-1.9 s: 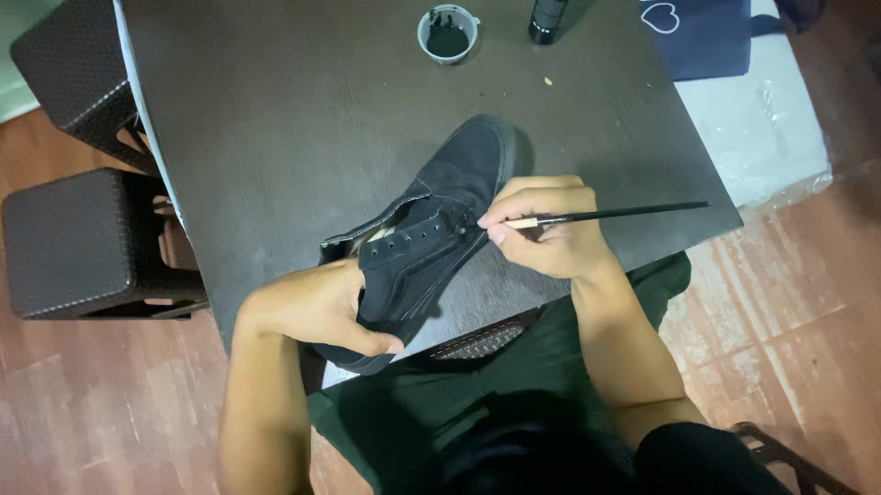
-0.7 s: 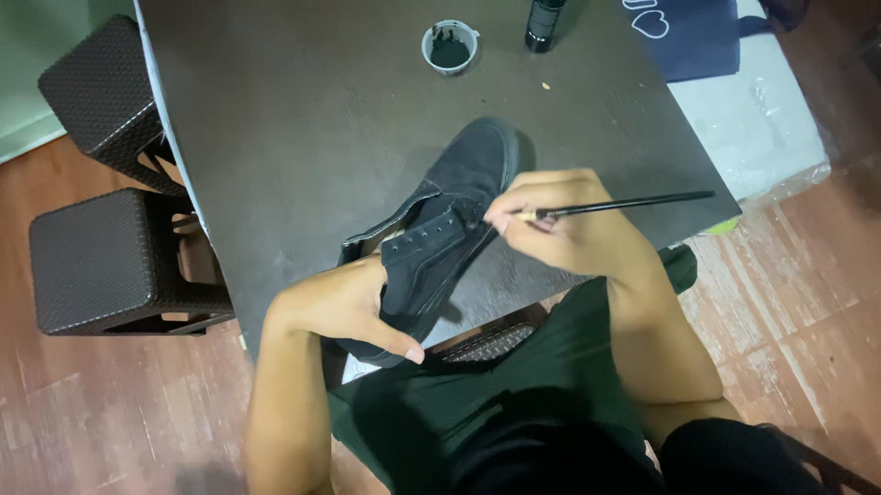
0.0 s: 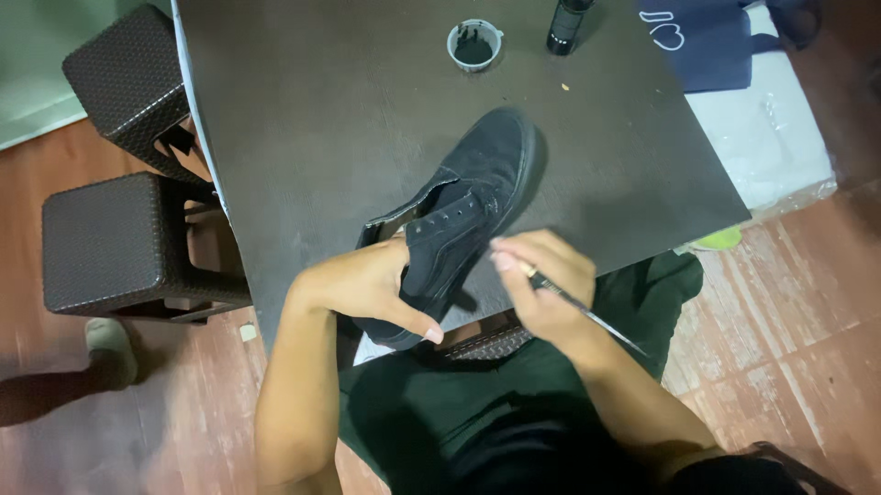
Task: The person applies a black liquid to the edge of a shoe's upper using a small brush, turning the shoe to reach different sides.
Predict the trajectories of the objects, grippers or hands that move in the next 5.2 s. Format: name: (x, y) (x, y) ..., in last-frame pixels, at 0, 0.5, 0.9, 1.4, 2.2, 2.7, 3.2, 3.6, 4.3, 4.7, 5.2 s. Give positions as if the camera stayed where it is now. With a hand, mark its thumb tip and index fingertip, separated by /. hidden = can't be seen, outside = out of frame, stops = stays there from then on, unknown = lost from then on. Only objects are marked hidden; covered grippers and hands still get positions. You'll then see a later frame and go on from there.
black canvas shoe: (453, 227) (450, 229) (442, 226) (444, 220) (440, 222) (437, 228) (428, 238) (434, 230) (435, 226) stops
thin black paintbrush: (562, 293) (549, 309) (580, 271) (598, 249) (589, 165) outside outside (522, 16) (607, 157) (599, 200) (590, 205)
left hand: (434, 333)/(451, 260) (439, 338)/(461, 266) (433, 337)/(454, 259) (436, 329)/(456, 243) (427, 336)/(444, 253) (427, 342)/(445, 265) (427, 346)/(448, 261) (426, 340)/(451, 227) (432, 339)/(449, 234) (432, 333)/(450, 235) (424, 338)/(441, 251)
right hand: (497, 254)/(490, 250) (479, 271)/(471, 265) (500, 249)/(485, 247) (520, 223)/(507, 218) (503, 165)/(496, 189) (470, 33)/(473, 41) (473, 31)/(474, 39) (488, 33)/(491, 46) (539, 140)/(533, 143) (511, 199)/(494, 204) (507, 201)/(493, 206)

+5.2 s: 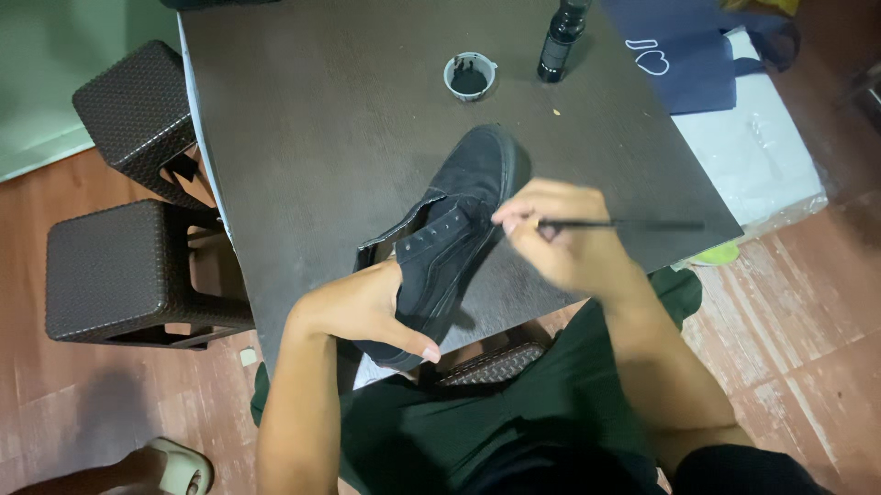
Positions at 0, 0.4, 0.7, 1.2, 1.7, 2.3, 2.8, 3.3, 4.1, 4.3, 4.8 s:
thin black paintbrush: (589, 224) (560, 296) (543, 313) (548, 303) (562, 291) (596, 247) (551, 310) (553, 306) (523, 346) (568, 285) (570, 276)
left hand: (429, 358)/(444, 270) (429, 360)/(446, 268) (434, 359)/(448, 261) (441, 361)/(456, 264) (438, 362)/(455, 254) (433, 365)/(445, 262) (427, 353)/(444, 268) (424, 335)/(438, 260) (430, 324)/(448, 255) (426, 326)/(441, 255) (424, 327)/(441, 262)
right hand: (508, 221)/(494, 226) (494, 255)/(478, 248) (480, 274)/(466, 268) (489, 257)/(474, 251) (508, 243)/(492, 236) (521, 227)/(505, 233) (485, 276)/(473, 273) (496, 264)/(484, 262) (452, 319)/(446, 319) (513, 246)/(501, 242) (513, 240)/(500, 233)

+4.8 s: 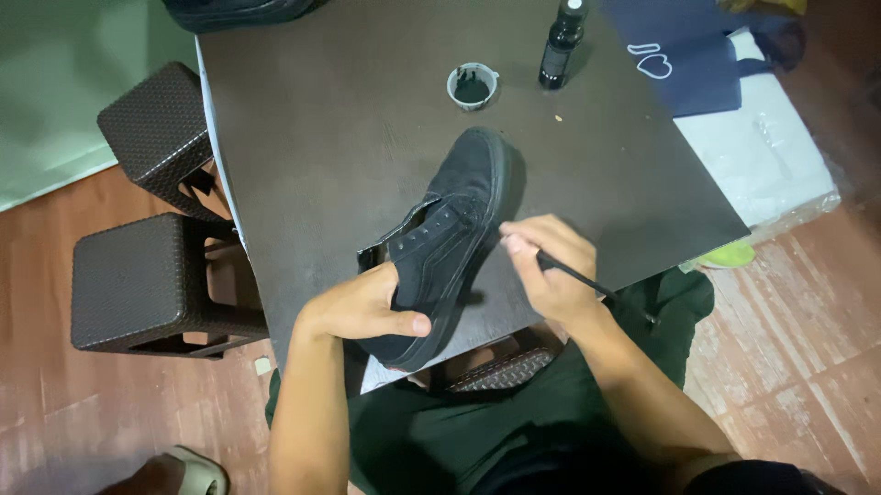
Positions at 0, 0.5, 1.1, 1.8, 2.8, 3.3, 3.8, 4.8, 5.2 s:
black canvas shoe: (435, 247) (436, 244) (437, 246) (435, 248) (437, 245) (426, 240) (411, 279) (461, 227) (463, 224)
thin black paintbrush: (571, 272) (559, 291) (568, 287) (527, 334) (520, 312) (600, 170) (479, 64) (599, 106) (614, 248)
left hand: (430, 325)/(446, 262) (430, 323)/(446, 261) (434, 324)/(452, 265) (432, 324)/(448, 257) (432, 323)/(447, 263) (485, 328)/(453, 268) (477, 362)/(425, 311) (461, 288)/(450, 270) (475, 289)/(459, 255)
right hand: (514, 237)/(502, 232) (497, 256)/(486, 254) (514, 247)/(500, 242) (460, 318)/(449, 321) (474, 292)/(464, 296) (530, 163)/(521, 171) (473, 60)/(486, 71) (528, 79)/(543, 109) (568, 228)/(556, 217)

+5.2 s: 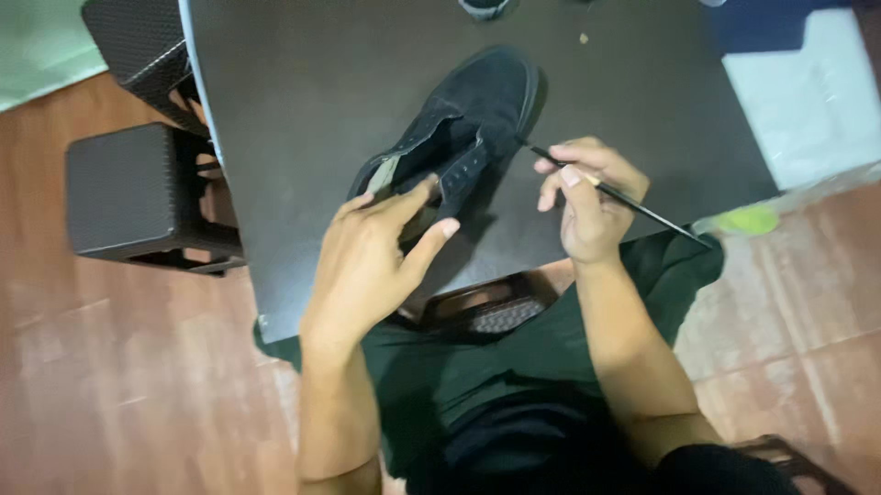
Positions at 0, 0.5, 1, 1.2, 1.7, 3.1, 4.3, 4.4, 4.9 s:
black canvas shoe: (445, 147) (455, 137) (463, 135) (465, 131) (462, 134) stops
thin black paintbrush: (614, 193) (599, 194) (581, 210) (596, 210) (571, 228) (581, 219) (574, 212) (575, 200) (572, 217)
right hand: (566, 164)/(555, 151) (514, 176)/(512, 171) (497, 188)/(492, 190) (512, 176)/(504, 175) (500, 193)/(489, 186) (511, 179)/(502, 171) (509, 179)/(491, 181) (519, 170)/(500, 168) (510, 187)/(488, 186)

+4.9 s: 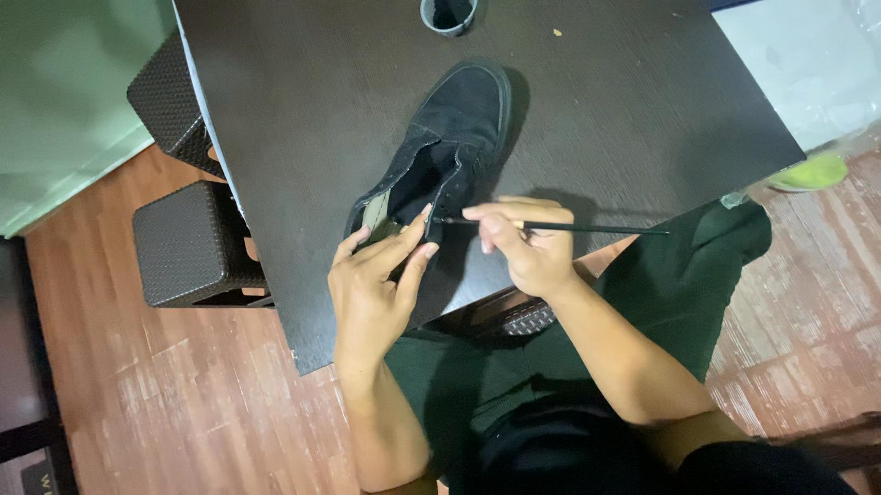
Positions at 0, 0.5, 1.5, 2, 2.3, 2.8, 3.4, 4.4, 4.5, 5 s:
black canvas shoe: (432, 166) (432, 167) (430, 168) (430, 168) (430, 168) (427, 168) (419, 198) (415, 198) (416, 195) (422, 178)
thin black paintbrush: (553, 226) (560, 216) (565, 222) (567, 222) (557, 231) (561, 202) outside outside outside (581, 205)
right hand: (484, 206)/(465, 207) (488, 199)/(470, 196) (495, 202)/(476, 205) (488, 192)/(474, 192) (480, 196)/(469, 191) (473, 183)/(466, 199) outside (453, 7)/(454, 22) (458, 4)/(455, 18) (500, 189)/(499, 182)

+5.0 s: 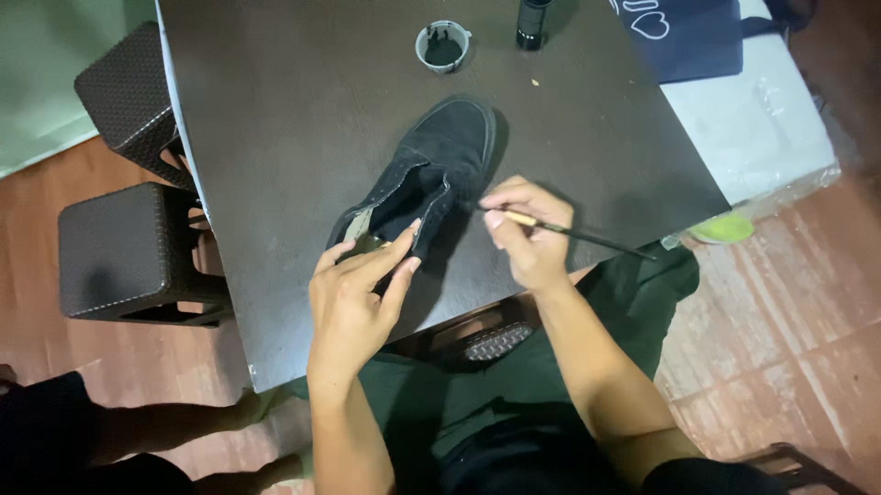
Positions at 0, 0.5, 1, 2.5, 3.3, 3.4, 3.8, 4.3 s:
thin black paintbrush: (557, 230) (545, 222) (533, 243) (525, 267) (529, 254) (532, 260) (529, 260) (531, 275)
right hand: (486, 210)/(485, 204) (470, 203)/(464, 200) (461, 218)/(452, 215) (457, 239)/(446, 236) (458, 220)/(447, 215) (457, 227)/(443, 223) (446, 239)/(431, 240) (449, 249)/(431, 252)

